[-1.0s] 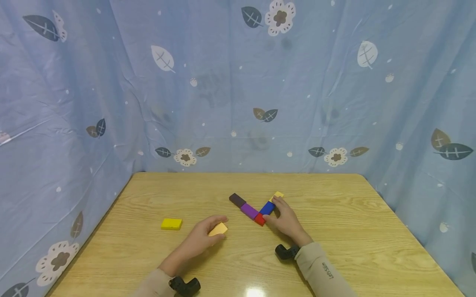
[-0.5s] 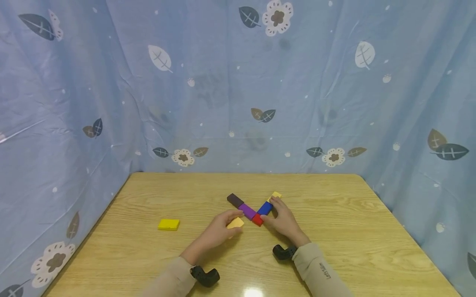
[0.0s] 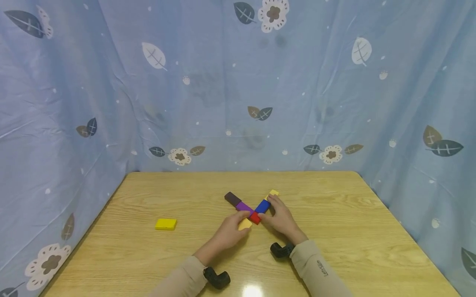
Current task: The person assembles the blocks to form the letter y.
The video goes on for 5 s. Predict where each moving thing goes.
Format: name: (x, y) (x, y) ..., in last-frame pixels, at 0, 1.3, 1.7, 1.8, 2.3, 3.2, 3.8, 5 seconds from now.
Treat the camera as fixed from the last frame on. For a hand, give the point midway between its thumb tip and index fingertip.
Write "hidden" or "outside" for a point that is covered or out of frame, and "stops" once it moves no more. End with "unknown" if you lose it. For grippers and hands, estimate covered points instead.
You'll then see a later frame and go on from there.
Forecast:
left hand: (252, 222) (249, 228) (248, 231) (249, 231) (250, 230) (188, 217) (160, 220) (160, 220)

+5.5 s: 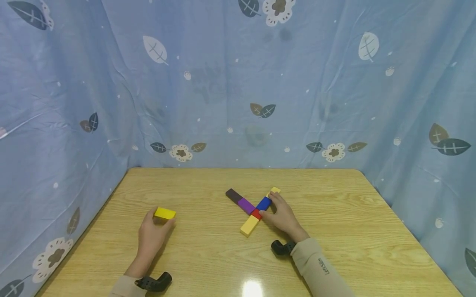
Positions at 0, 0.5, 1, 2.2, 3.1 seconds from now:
bright yellow block: (165, 214) (173, 211) (205, 220) (232, 241) (235, 244)
left hand: (164, 214) (173, 212) (206, 221) (235, 242) (238, 244)

